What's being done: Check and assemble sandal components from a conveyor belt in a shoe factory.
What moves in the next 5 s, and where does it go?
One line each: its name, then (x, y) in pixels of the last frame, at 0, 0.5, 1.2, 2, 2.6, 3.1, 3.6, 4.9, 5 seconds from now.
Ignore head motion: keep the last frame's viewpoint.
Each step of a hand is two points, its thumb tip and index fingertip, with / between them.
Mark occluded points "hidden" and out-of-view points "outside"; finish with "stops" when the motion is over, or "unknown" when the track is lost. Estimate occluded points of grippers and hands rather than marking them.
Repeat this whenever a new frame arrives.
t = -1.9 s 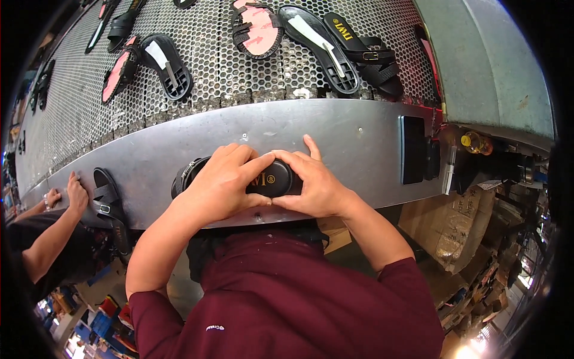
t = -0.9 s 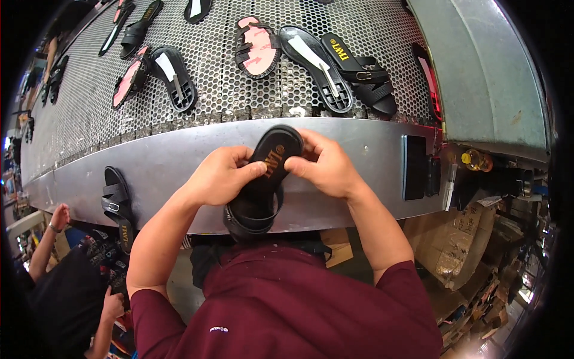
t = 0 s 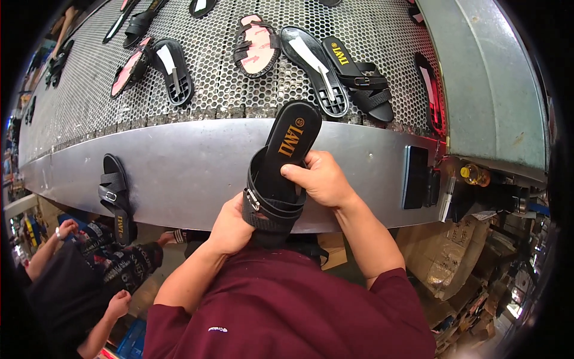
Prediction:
black buckle sandal with sole: (282, 172) (266, 153) outside outside stops
black strapped sandal upper with pink underside: (132, 68) (132, 68) (132, 68) (166, 151) (319, 164) (320, 179) (342, 171) (357, 167) (352, 169)
black sole with white strip: (172, 71) (172, 71) (172, 71) (172, 71) (174, 69) (185, 79) (186, 73) (316, 163) (315, 156)
left hand: (271, 216)/(275, 194) (265, 186)/(268, 174) (174, 123)/(147, 105) (115, 152)/(121, 139) (198, 93)/(178, 84) (202, 112)/(192, 115) (210, 107)/(197, 102) (297, 120)/(290, 117) (301, 120)/(302, 114)
right hand: (285, 167)/(276, 163) (292, 204)/(281, 191) (316, 10)/(305, 12) (260, 158)/(258, 72) (349, 180)/(339, 161) (358, 192)/(348, 170) (370, 180)/(369, 168) (370, 188)/(365, 180) (365, 192)/(358, 180)

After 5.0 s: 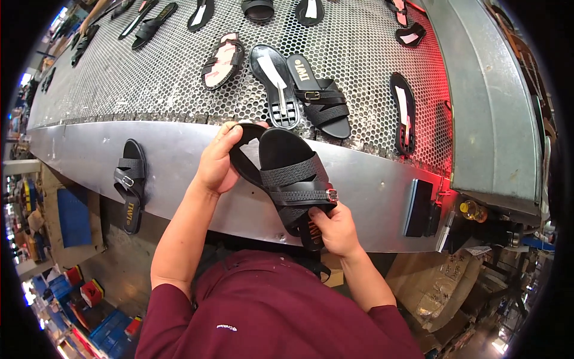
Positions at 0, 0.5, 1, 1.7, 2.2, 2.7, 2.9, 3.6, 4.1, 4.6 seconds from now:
black strapped sandal upper with pink underside: (296, 184) (282, 187) (291, 191) (302, 194) (306, 195) (320, 196) (319, 201) (324, 216) (339, 207) (342, 210)
black sole with white strip: (257, 166) (272, 182) (286, 187) (300, 191) (306, 196) (321, 198) (321, 203) (326, 216) (337, 210) (346, 212)
left hand: (242, 129)/(249, 124) (259, 163)/(260, 121) (273, 162)/(274, 128) (286, 161)/(284, 135) (289, 164)/(288, 141) (297, 177)/(296, 176) (296, 181)/(295, 181) (310, 185)/(305, 179) (303, 191)/(305, 172) (350, 230)/(370, 205)
right hand: (309, 210)/(304, 197) (306, 217)/(299, 201) (312, 217)/(306, 203) (320, 214)/(315, 206) (326, 216)/(321, 204) (338, 215)/(330, 205) (339, 219)/(332, 209) (344, 227)/(338, 216) (364, 216)/(360, 211) (364, 231)/(375, 203)

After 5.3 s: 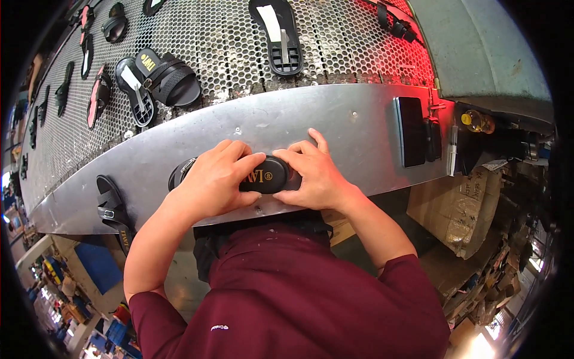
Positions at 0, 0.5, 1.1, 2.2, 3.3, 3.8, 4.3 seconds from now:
black strapped sandal upper with pink underside: (231, 176) (239, 173) (264, 175) (300, 133) outside stops
black sole with white strip: (231, 179) (239, 176) (264, 177) (301, 135) outside stops
black strapped sandal upper with pink underside: (99, 97) (99, 97) (99, 97) (99, 97) (87, 105) (261, 133) (324, 122)
black sole with white strip: (135, 91) (135, 91) (135, 91) (135, 91) (135, 91) (135, 91) (107, 97)
left hand: (249, 195)/(262, 157) (259, 191)/(271, 153) (279, 161)/(271, 145) (295, 169)/(297, 161) (63, 143)/(61, 137) (144, 109)/(130, 103) (116, 111)/(110, 115)
right hand: (281, 193)/(274, 156) (285, 187)/(283, 151) (306, 133)/(300, 113) (302, 132)/(295, 132) (324, 142)/(321, 106) (301, 150)/(279, 141) (349, 146)/(340, 145)

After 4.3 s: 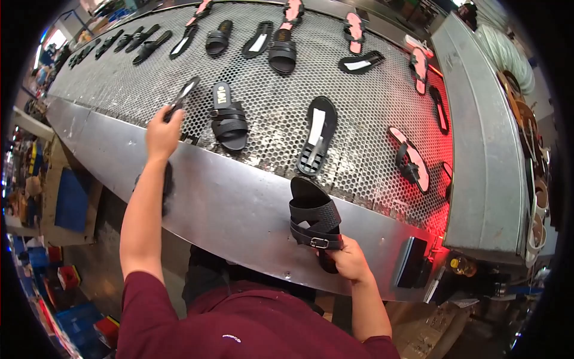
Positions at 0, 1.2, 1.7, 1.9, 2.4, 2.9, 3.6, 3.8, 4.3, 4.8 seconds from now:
black strapped sandal upper with pink underside: (315, 220) (348, 234) (337, 236) (336, 239) (345, 240) (347, 243) (346, 248) (348, 243) (352, 254) (350, 266)
black sole with white strip: (182, 98) (311, 222) (329, 225) (335, 233) (340, 236) (344, 241) (343, 247) (346, 242) (351, 253) (352, 262)
left hand: (182, 114)/(174, 111) (306, 179)/(298, 179) (319, 209)/(320, 169) (326, 216)/(328, 180) (335, 218)/(338, 188) (338, 222)/(343, 193) (337, 226)/(337, 201) (319, 231)/(321, 224) (339, 235)/(339, 211) (342, 249)/(340, 237)
right hand: (324, 247)/(319, 243) (347, 257)/(344, 252) (336, 258)/(332, 256) (337, 258)/(332, 254) (344, 259)/(337, 254) (348, 259)/(342, 256) (349, 261)/(343, 260) (353, 260)/(347, 256) (354, 268)/(348, 264) (356, 277)/(353, 273)

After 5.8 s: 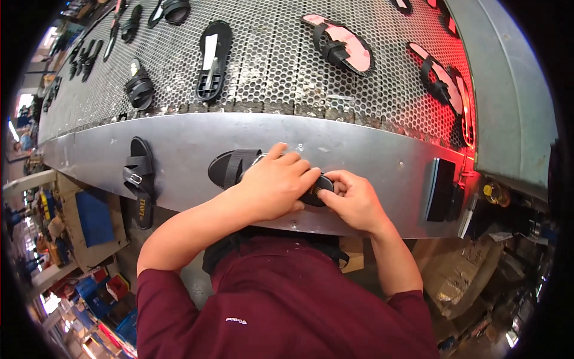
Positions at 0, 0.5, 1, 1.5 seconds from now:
black strapped sandal upper with pink underside: (267, 178) (284, 178) (292, 182) (298, 185)
black sole with white strip: (267, 180) (283, 181) (291, 185) (297, 187)
left hand: (296, 203)/(316, 168) (297, 199)/(321, 168) (304, 202)/(328, 172) (311, 204)/(335, 174)
right hand: (321, 194)/(322, 183) (324, 203)/(329, 166) (328, 207)/(333, 170) (332, 209)/(339, 172)

